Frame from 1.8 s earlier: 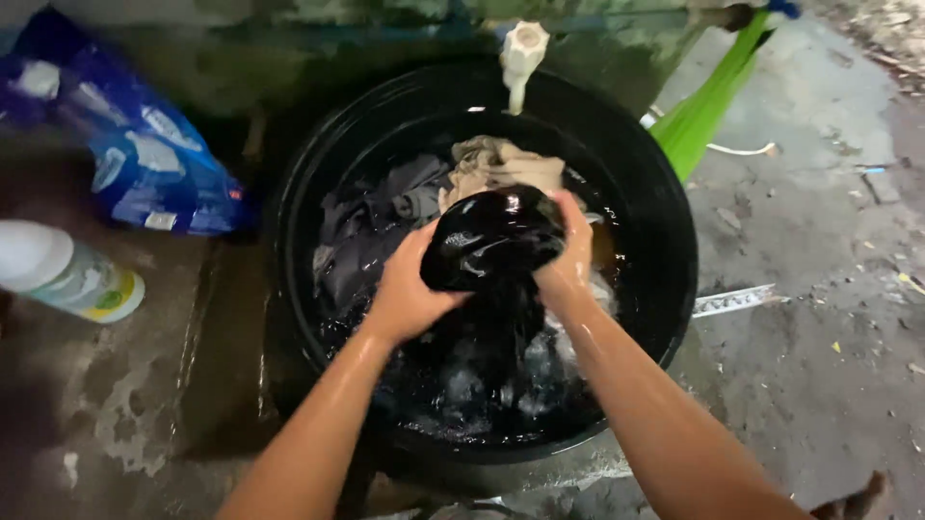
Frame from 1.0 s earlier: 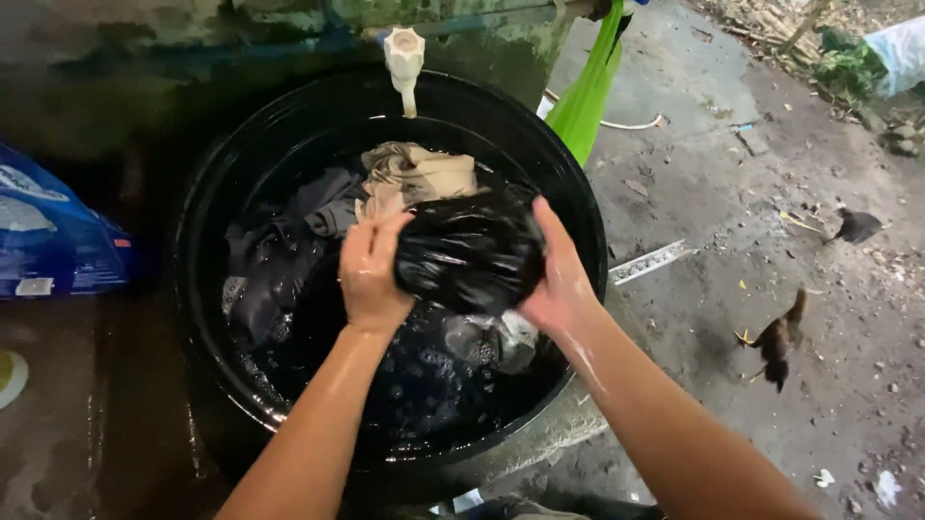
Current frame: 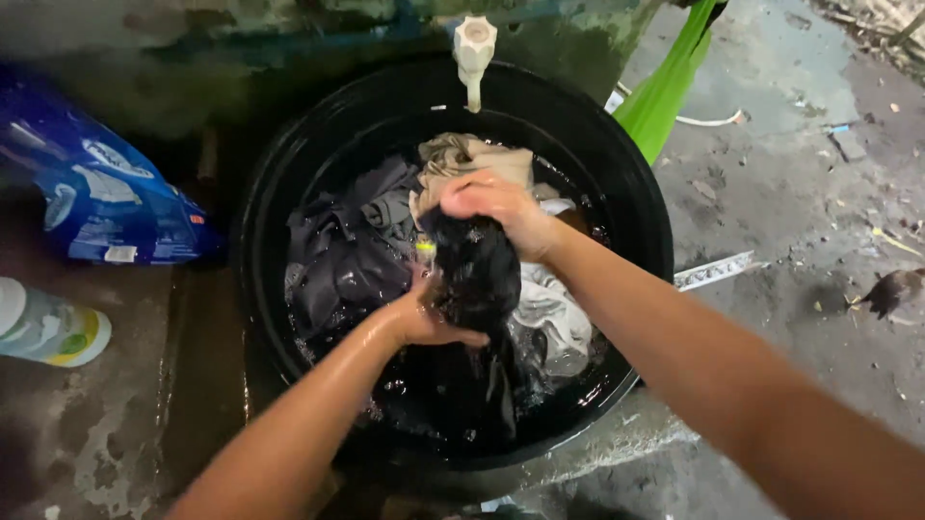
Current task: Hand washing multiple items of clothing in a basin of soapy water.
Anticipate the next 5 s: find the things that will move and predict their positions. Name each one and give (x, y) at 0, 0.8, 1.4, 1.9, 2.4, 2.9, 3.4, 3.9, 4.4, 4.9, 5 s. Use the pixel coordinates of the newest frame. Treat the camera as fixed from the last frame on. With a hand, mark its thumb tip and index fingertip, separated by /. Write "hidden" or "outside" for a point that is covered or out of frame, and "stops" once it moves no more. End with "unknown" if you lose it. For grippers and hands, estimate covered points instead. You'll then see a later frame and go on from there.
black garment: (474, 282) (478, 327) (428, 312) (398, 219) (425, 239) (426, 234) (446, 261) (455, 282) (499, 273) (513, 269) (545, 283)
left hand: (476, 346)/(481, 310) (493, 361)/(495, 351) (409, 223)/(416, 194) (438, 228)/(417, 214) (434, 239)/(418, 211) (434, 230)/(423, 199) (358, 227)/(425, 226) (462, 274)/(460, 288) (494, 335)/(471, 294) (564, 303)/(535, 265) (618, 298)/(585, 266)
right hand: (457, 209)/(448, 212) (431, 296)/(455, 300) (465, 261)/(434, 270) (432, 319)/(440, 288) (449, 245)/(453, 218) (505, 249)/(468, 262) (509, 270)/(522, 229) (414, 430)/(384, 413) (427, 410)/(413, 398) (517, 421)/(499, 406) (564, 433)/(570, 410)

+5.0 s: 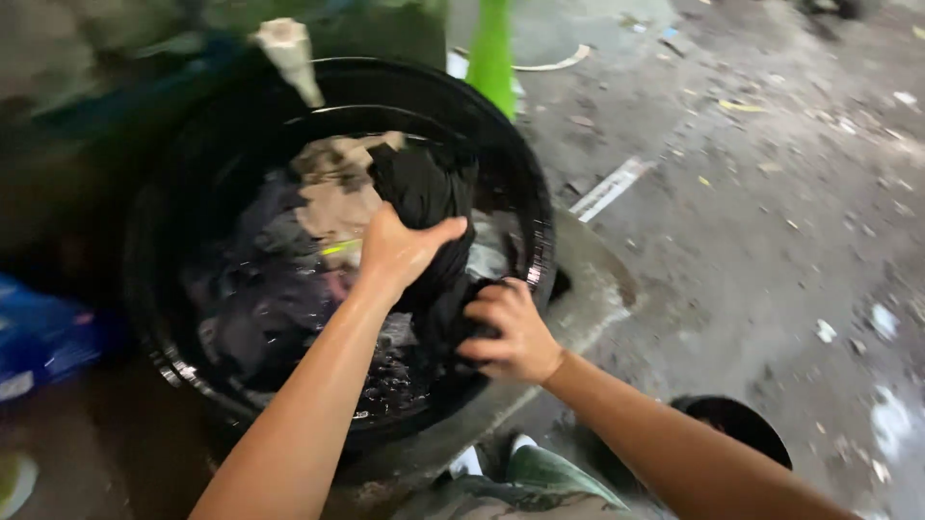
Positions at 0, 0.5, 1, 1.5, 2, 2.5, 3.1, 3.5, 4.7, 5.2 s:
black garment: (434, 253) (635, 297) (675, 406) (680, 412) (716, 456) (716, 456) (716, 456) hidden hidden hidden
white printed garment: (491, 248) (491, 248) (491, 248) (491, 248) (491, 248) (491, 248) (417, 264) (304, 283) (327, 238) (336, 316)
left hand: (461, 232)/(430, 218) (725, 309)/(676, 256) (756, 393)/(718, 376) (687, 399)/(669, 383) (596, 320)/(599, 309) (386, 326)/(362, 294) (372, 381)/(369, 362) (386, 344)/(358, 300) (415, 347)/(392, 316) (312, 310)/(301, 296)
right hand: (480, 370)/(467, 347) (619, 398)/(696, 365) (710, 457)/(758, 462) (741, 429)/(759, 428) (651, 347)/(652, 338) (427, 336)/(410, 292) (432, 332)/(438, 332) (307, 276)/(281, 265) (356, 207)/(339, 205) (410, 329)/(368, 274)

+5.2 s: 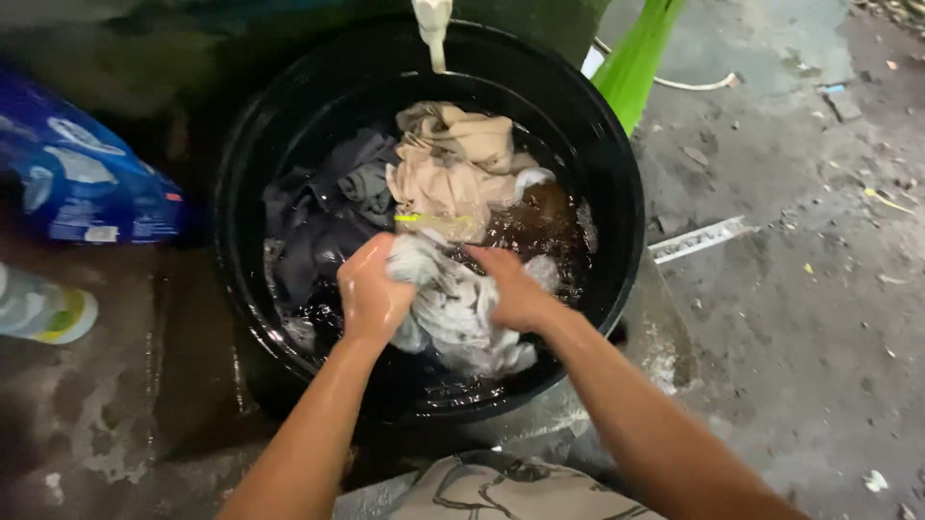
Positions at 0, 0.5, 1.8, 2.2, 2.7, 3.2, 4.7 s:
white printed garment: (455, 303) (440, 266) (478, 269) (465, 241) (465, 244) (442, 260) (448, 296)
left hand: (412, 268)/(408, 251) (422, 276)/(418, 241) (492, 279)/(474, 237) (392, 227)/(395, 201) (370, 260)/(429, 235) (425, 241)/(417, 220) (380, 260)/(411, 242)
right hand: (487, 319)/(470, 250) (443, 220)/(448, 188) (461, 341)/(469, 277) (496, 247)/(494, 233) (489, 229)/(468, 218) (508, 315)/(524, 259) (490, 253)/(476, 245)

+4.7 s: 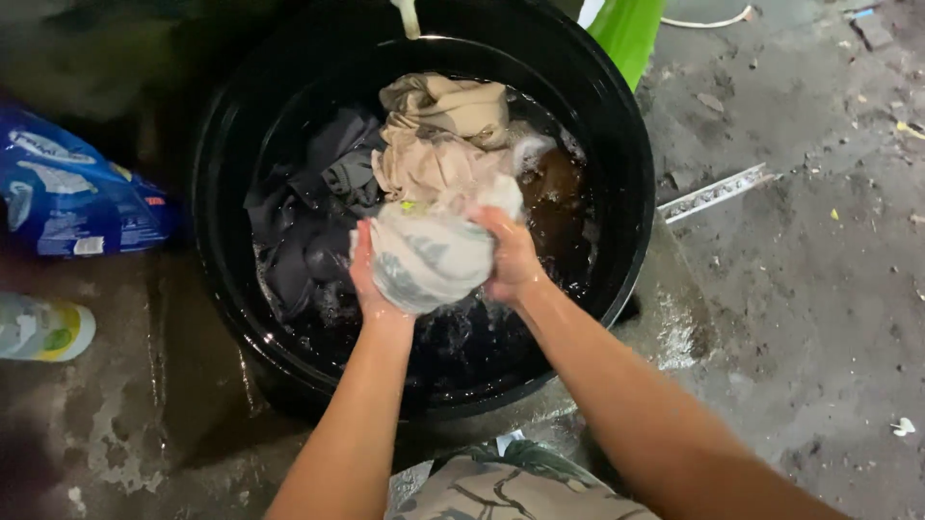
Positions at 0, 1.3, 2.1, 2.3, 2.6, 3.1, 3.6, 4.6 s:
white printed garment: (434, 257) (461, 258) (468, 302) (479, 279) (488, 260) (446, 243) (455, 269) (473, 286)
left hand: (364, 226)/(394, 205) (401, 215)/(438, 217) (443, 270)/(438, 267) (460, 254)/(448, 231) (465, 231)/(468, 188) (420, 206)/(437, 201) (501, 221)/(491, 239) (439, 268)/(419, 271)
right hand: (472, 210)/(460, 203) (532, 203)/(495, 213) (502, 266)/(501, 270) (511, 244)/(488, 258) (525, 217)/(479, 221) (425, 265)/(444, 227) (403, 358)/(406, 346) (497, 263)/(502, 264)

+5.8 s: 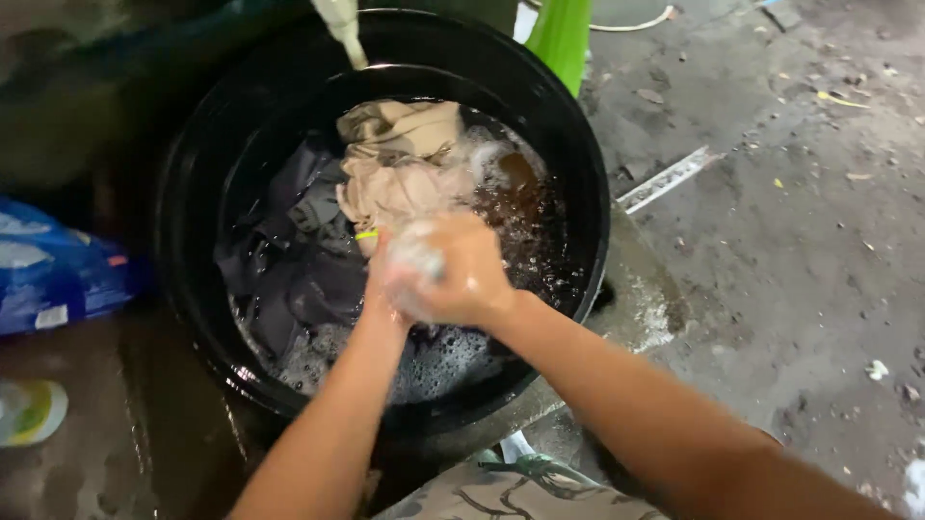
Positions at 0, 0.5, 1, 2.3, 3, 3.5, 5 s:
white printed garment: (413, 260) (466, 287) (492, 333) outside (696, 487) (696, 487) hidden
brown garment with white lining: (516, 185) (516, 185) (516, 185) (516, 185) (516, 185) (516, 185) (417, 229)
left hand: (380, 228)/(425, 227) (503, 221)/(497, 248) (533, 312)/(526, 309) (692, 420)/(676, 410) (641, 382)/(643, 373) (478, 287)/(472, 272) (369, 258)/(346, 213)
right hand: (416, 250)/(414, 249) (415, 376)/(418, 364) (413, 391)/(396, 370) outside (775, 450)/(762, 437) (569, 277)/(562, 272) (377, 181)/(380, 162)

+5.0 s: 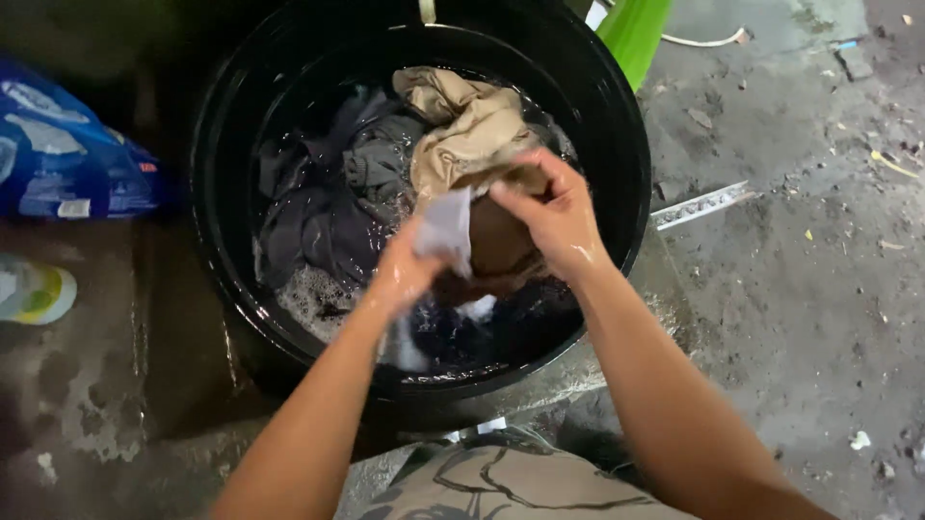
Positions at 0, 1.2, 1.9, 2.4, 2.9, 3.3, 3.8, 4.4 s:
brown garment with white lining: (491, 238) (469, 235) (472, 240) (461, 242) (475, 256) (498, 203) (461, 268) (460, 271)
left hand: (443, 260)/(430, 207) (437, 227)/(435, 205) (417, 289)/(397, 250) (431, 321)/(433, 305) (493, 313)/(430, 224) (471, 281)/(465, 243) (428, 294)/(416, 229) (434, 302)/(418, 259)
right hand: (496, 194)/(503, 174) (461, 293)/(455, 268) (524, 245)/(518, 208) (514, 308)/(516, 291) (467, 252)/(469, 215) (546, 163)/(524, 140) (497, 304)/(490, 252) (513, 273)/(511, 266)

